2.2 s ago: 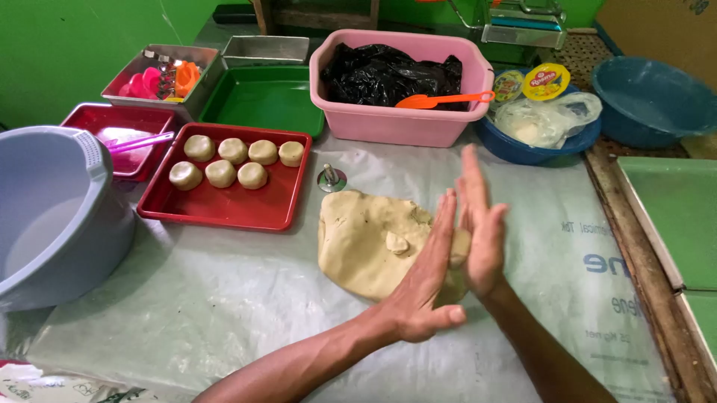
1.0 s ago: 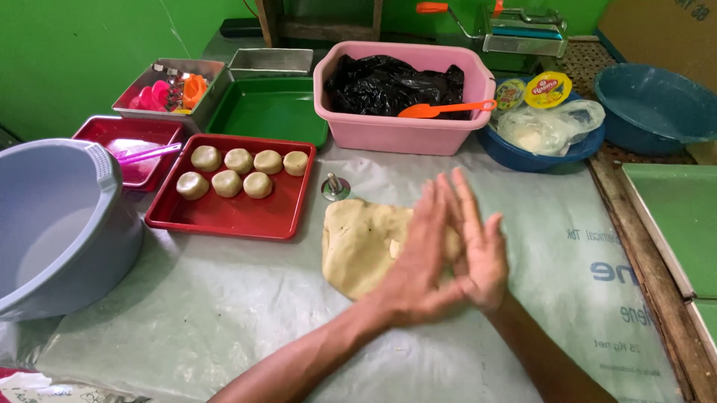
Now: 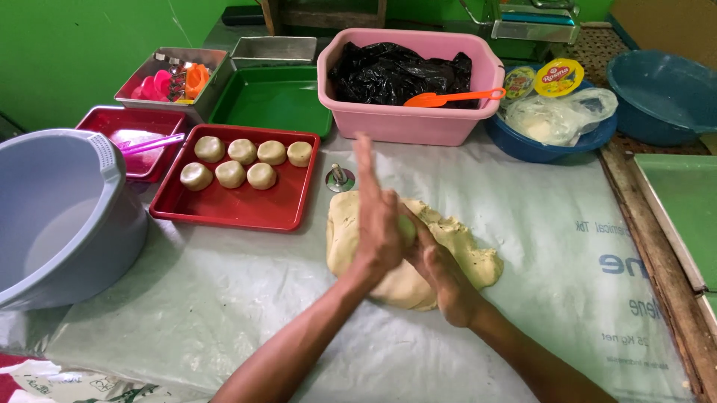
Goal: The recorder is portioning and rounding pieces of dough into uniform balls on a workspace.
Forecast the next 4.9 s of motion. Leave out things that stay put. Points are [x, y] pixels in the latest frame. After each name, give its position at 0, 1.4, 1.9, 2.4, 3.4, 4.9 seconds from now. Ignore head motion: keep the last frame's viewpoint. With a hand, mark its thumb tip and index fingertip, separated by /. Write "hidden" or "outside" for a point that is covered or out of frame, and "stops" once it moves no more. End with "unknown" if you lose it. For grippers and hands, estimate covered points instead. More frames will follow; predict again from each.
rounded dough ball: [404, 231] [414, 221] [438, 231] [461, 242] [401, 228] [430, 226]
left hand: [388, 189]/[361, 137] [404, 194]/[373, 134] [423, 212]/[404, 146] [490, 315]/[459, 188] [389, 182]/[373, 140] [437, 220]/[422, 186]
right hand: [430, 244]/[394, 197] [472, 233]/[407, 185] [447, 235]/[400, 215] [490, 207]/[460, 168] [401, 279]/[406, 197] [410, 237]/[424, 207]

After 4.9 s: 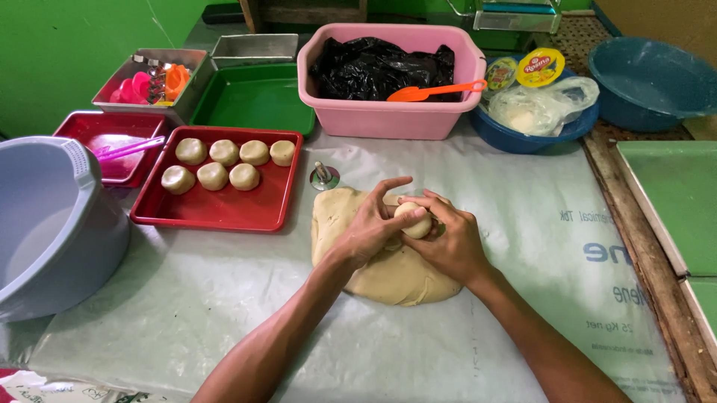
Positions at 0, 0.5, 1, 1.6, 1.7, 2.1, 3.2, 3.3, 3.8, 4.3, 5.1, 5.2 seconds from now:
rounded dough ball: [413, 219] [419, 221] [418, 231] [425, 226] [426, 225] [424, 233] [429, 228] [426, 229] [414, 214] [404, 219] stops
left hand: [420, 213]/[406, 180] [428, 236]/[411, 172] [428, 237]/[409, 178] [429, 231]/[409, 177] [433, 235]/[411, 177] [427, 239]/[413, 182] [425, 228]/[410, 182] [421, 220]/[406, 182] [437, 238]/[424, 186] [436, 238]/[423, 186] [425, 245]/[419, 185] [425, 245]/[419, 186]
right hand: [394, 232]/[407, 201] [407, 246]/[398, 199] [391, 251]/[398, 214] [402, 242]/[396, 202] [407, 239]/[402, 214] [398, 245]/[393, 224] [405, 236]/[404, 220] [398, 240]/[403, 220] [410, 227]/[407, 203] [407, 229]/[394, 210] stops

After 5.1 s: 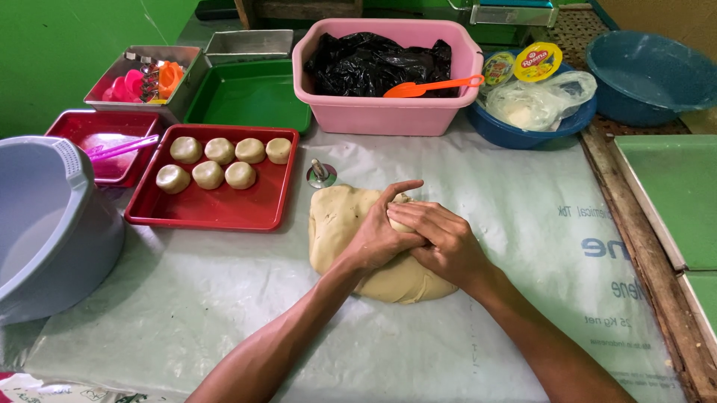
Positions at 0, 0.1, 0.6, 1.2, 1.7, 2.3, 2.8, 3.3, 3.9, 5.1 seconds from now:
rounded dough ball: [401, 216] [402, 216] [401, 213] [413, 204] [421, 217] [429, 224] [402, 212] [280, 144] [275, 174] [277, 175]
left hand: [423, 243]/[417, 183] [424, 243]/[417, 184] [419, 225]/[414, 180] [411, 194]/[404, 170] [430, 229]/[410, 171] [436, 232]/[414, 180] [398, 231]/[368, 167] [367, 255]/[375, 232] [360, 266]/[355, 266] [358, 238]/[367, 220]
right hand: [404, 227]/[388, 213] [405, 226]/[389, 212] [404, 227]/[394, 205] [399, 226]/[412, 170] [411, 240]/[402, 199] [405, 237]/[402, 215] [388, 239]/[370, 209] [244, 178]/[227, 139] [259, 187]/[248, 169] [358, 174]/[365, 170]

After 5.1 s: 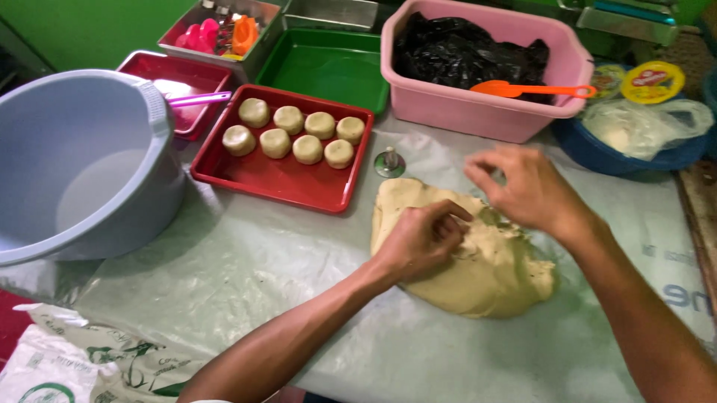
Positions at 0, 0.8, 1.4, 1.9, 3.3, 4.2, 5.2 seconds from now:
torn lump of dough: [538, 275] [563, 251] [554, 241] [554, 236] [546, 216] [502, 213] [569, 238]
small dough scrap: hidden [479, 252] hidden hidden [463, 234] hidden hidden
left hand: [455, 239]/[467, 222] [500, 268]/[492, 246] [530, 251]/[531, 228] [541, 246]/[540, 223] [477, 179]/[499, 194] [521, 210]/[509, 229] [495, 189]/[554, 225]
right hand: [470, 172]/[472, 169] [524, 238]/[543, 240] [517, 229]/[535, 254] [525, 219]/[538, 245] [570, 218]/[554, 195] [560, 223]/[561, 191] [509, 248]/[519, 204]

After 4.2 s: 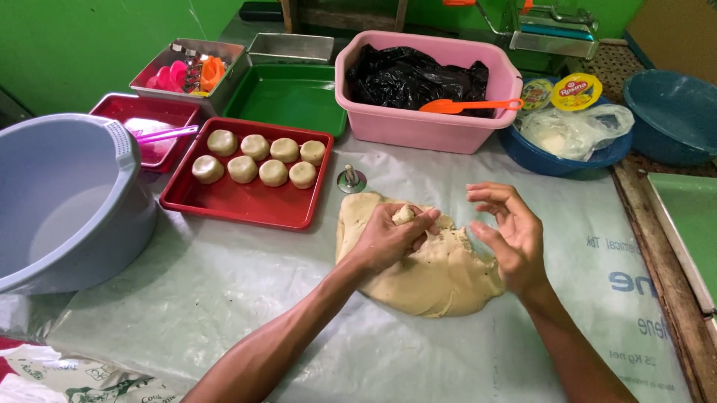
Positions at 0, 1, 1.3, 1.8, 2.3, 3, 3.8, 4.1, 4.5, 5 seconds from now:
torn lump of dough: [408, 217] [462, 235] [480, 240] [469, 241] [420, 237] [422, 240] [426, 241] [423, 234] stops
left hand: [438, 213]/[431, 232] [405, 196]/[468, 225] [417, 202]/[453, 244] [432, 217]/[443, 204] [455, 245]/[451, 229] [431, 250]/[442, 244] [437, 248]/[431, 255] [451, 250]/[437, 256] [432, 227]/[436, 247] [438, 231]/[435, 244]
right hand: [468, 222]/[469, 193] [424, 250]/[431, 208] [448, 213]/[459, 233] [440, 240]/[438, 242] [414, 264]/[411, 209] [431, 247]/[428, 230] [432, 239]/[428, 235] [448, 223]/[442, 214] [455, 235]/[456, 225] [452, 233]/[452, 237]

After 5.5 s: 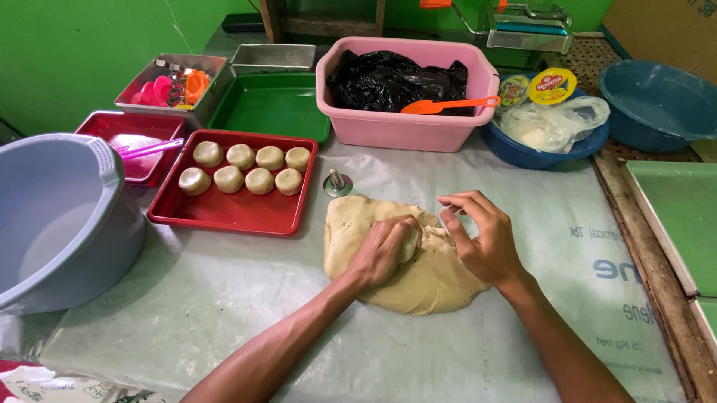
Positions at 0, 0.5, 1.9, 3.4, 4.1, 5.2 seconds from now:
left hand: [411, 224]/[418, 244] [414, 225]/[418, 239] [416, 250]/[420, 226] [412, 235]/[422, 235] [405, 234]/[423, 235] [428, 231]/[427, 214]
right hand: [440, 212]/[436, 202] [443, 211]/[432, 202] [409, 243]/[404, 235] [439, 227]/[430, 218] [435, 236]/[427, 232] [445, 212]/[439, 217]

